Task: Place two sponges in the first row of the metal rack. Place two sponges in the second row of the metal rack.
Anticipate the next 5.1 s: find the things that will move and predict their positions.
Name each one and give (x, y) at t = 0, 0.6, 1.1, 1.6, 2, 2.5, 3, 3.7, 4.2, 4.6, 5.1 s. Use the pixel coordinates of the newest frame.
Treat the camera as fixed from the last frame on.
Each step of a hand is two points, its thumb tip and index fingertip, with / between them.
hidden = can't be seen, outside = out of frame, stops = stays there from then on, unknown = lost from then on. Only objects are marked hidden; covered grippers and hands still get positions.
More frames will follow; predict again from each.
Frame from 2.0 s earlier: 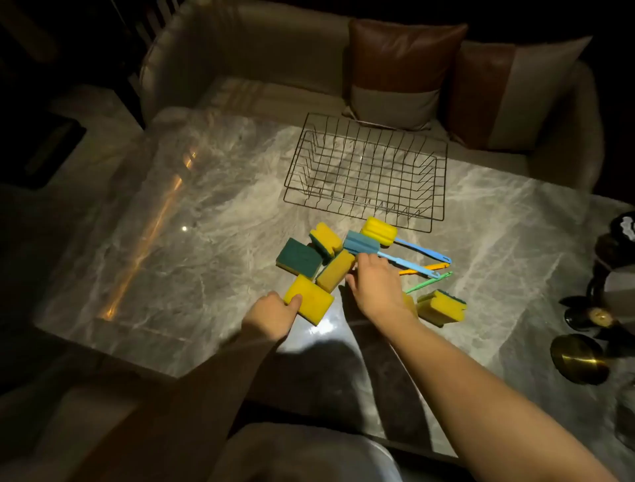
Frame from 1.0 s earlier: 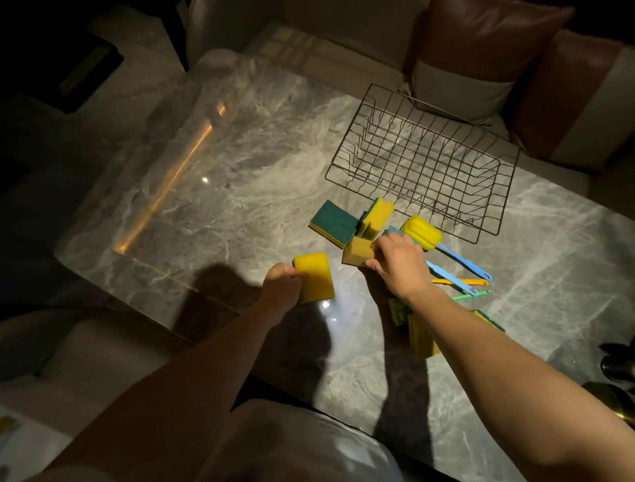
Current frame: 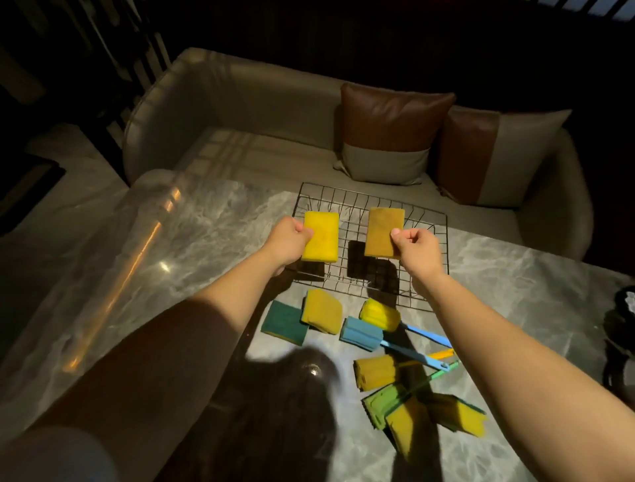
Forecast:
bright yellow sponge: (320, 237) (342, 235) (343, 232) (322, 225) stops
brownish yellow sponge: (384, 233) (383, 237) (371, 240) (358, 236) (347, 233) (345, 226) stops
stained yellow sponge: (410, 425) (410, 425) (410, 425) (410, 425) (410, 425) (410, 425) (410, 425) (404, 398) (379, 351) (369, 253) (384, 234)
stained yellow sponge: (457, 414) (457, 414) (457, 414) (457, 414) (457, 414) (457, 414) (456, 416) (449, 384) (453, 353) (434, 264) (421, 234)
left hand: (309, 230)/(303, 235) (331, 228)/(328, 228) (329, 221)/(328, 226) (302, 249)/(296, 222) (306, 247)/(295, 217) (289, 289)/(271, 264) (392, 453)/(375, 445) (400, 411)/(394, 420) (370, 352)/(366, 355) (360, 248)/(357, 251) (373, 228)/(373, 229)
right hand: (396, 230)/(397, 237) (394, 231)/(396, 238) (381, 234)/(381, 242) (368, 230)/(369, 238) (358, 227)/(359, 235) (400, 285)/(403, 289) (464, 432)/(469, 413) (457, 392)/(471, 366) (467, 348)/(472, 339) (449, 255)/(452, 250) (433, 223)/(437, 220)

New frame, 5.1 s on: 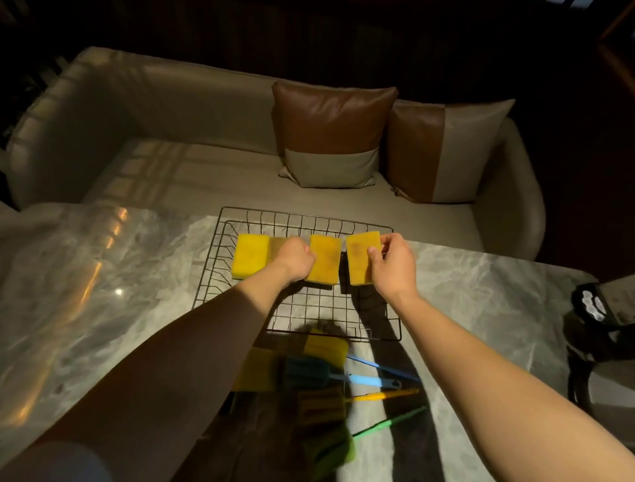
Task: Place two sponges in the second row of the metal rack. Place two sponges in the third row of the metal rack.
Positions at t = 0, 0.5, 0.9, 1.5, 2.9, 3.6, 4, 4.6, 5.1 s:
stained yellow sponge: (323, 259) (315, 260) (314, 259) (307, 266) stops
stained yellow sponge: (363, 257) (346, 264) (344, 262) stops
green and yellow sponge: (211, 393) (211, 393) (211, 393) (211, 393) (205, 394) (175, 385) (181, 385) (167, 337) (244, 247)
yellow scouring sponge: (257, 370) (257, 370) (257, 370) (257, 370) (239, 372) (230, 379) (238, 376) (251, 354) (292, 254)
left hand: (309, 255)/(308, 257) (304, 252)/(303, 244) (316, 281)/(306, 248) (306, 278)/(303, 244) (207, 404)/(194, 362) (167, 402)/(167, 397) (173, 387)/(161, 366) (164, 341)/(156, 339) (239, 249)/(229, 251)
right hand: (374, 245)/(380, 240) (357, 256)/(360, 246) (342, 285)/(354, 266) (334, 281)/(344, 258) (245, 381)/(254, 348) (231, 370)/(248, 360) (241, 365)/(258, 359) (259, 341)/(272, 330) (302, 244)/(312, 244)

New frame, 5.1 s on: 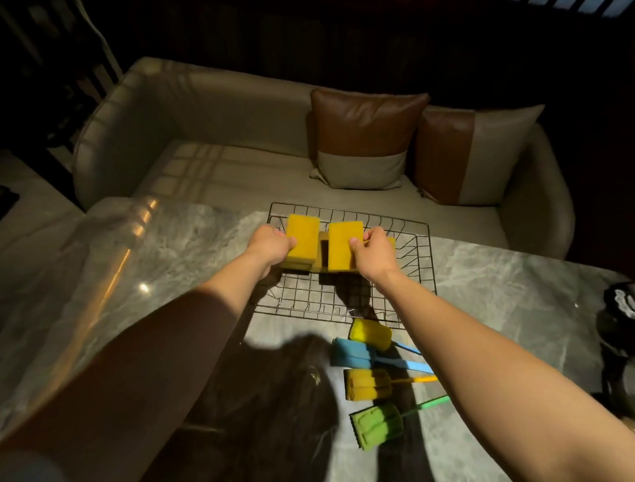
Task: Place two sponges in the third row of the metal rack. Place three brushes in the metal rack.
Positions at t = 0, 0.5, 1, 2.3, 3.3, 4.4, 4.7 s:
yellow scouring sponge: (344, 245) (331, 239) (325, 237) stops
green sponge brush: (379, 424) (379, 424) (379, 424) (379, 424) (407, 409) (298, 278) (294, 278)
yellow brush with orange handle: (368, 384) (368, 384) (368, 384) (368, 384) (362, 389) (253, 337) (256, 328)
left hand: (295, 240)/(287, 241) (289, 234)/(281, 234) (287, 244)/(281, 231) (363, 407)/(352, 392) (356, 395)/(358, 379) (238, 353)/(251, 325) (236, 339)/(252, 319)
right hand: (354, 236)/(360, 237) (341, 231)/(346, 235) (333, 241)/(342, 227) (422, 401)/(421, 393) (447, 413)/(448, 406) (343, 286)/(334, 282) (340, 282)/(333, 278)

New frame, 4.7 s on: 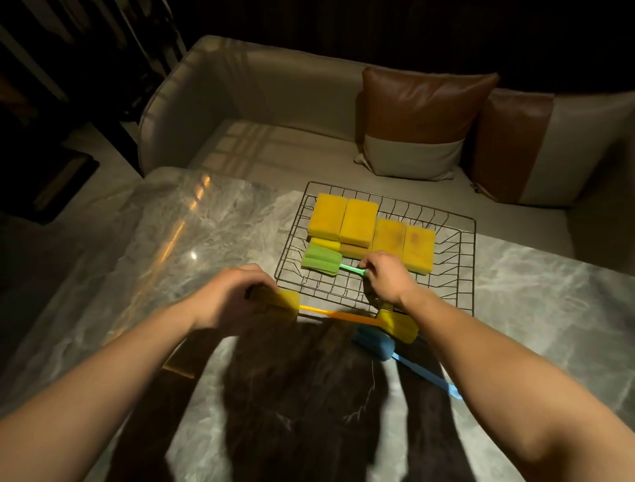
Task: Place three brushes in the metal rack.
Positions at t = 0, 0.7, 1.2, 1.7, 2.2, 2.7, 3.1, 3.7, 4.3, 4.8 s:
green sponge brush: (321, 259) (338, 269) stops
yellow brush with orange handle: (277, 301) (322, 257) (327, 273) stops
yellow brush with blue handle: (398, 325) (398, 325) (398, 325) (398, 325) (398, 325) (398, 325) (396, 327) (382, 289) (329, 248) (331, 247)
blue sponge brush: (374, 342) (374, 342) (374, 342) (374, 342) (374, 342) (375, 346) (366, 348) (322, 338) (301, 295) (316, 283)
left hand: (257, 309)/(274, 292) (312, 260)/(319, 245) (322, 269)/(325, 254) (317, 272)/(322, 255) (318, 324)/(315, 315) (371, 357)/(372, 329) (364, 350)/(365, 334) (320, 332)/(325, 322) (298, 287)/(302, 277) (315, 275)/(318, 269)
right hand: (369, 269)/(362, 264) (387, 277)/(383, 273) (385, 288)/(384, 289) (385, 291)/(385, 291) (446, 344)/(449, 349) (458, 369)/(459, 360) (441, 362)/(442, 363) (449, 326)/(442, 319) (381, 265)/(378, 263) (389, 259)/(381, 258)

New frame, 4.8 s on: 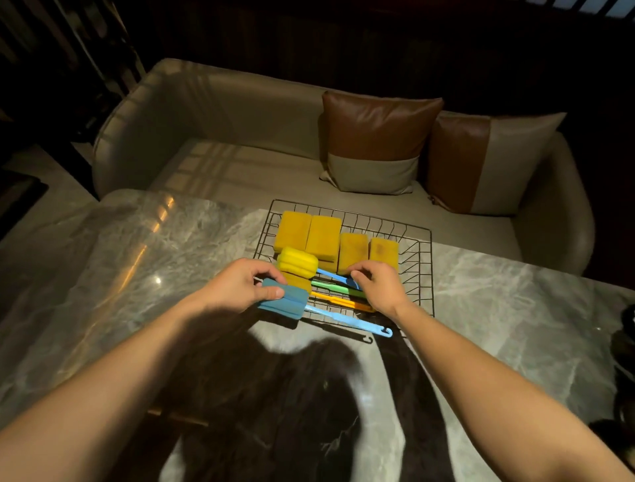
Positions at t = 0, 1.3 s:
blue sponge brush: (284, 299) (298, 277)
left hand: (282, 292)/(285, 285) (296, 263)/(296, 258)
right hand: (354, 272)/(347, 271) (356, 295)/(355, 291)

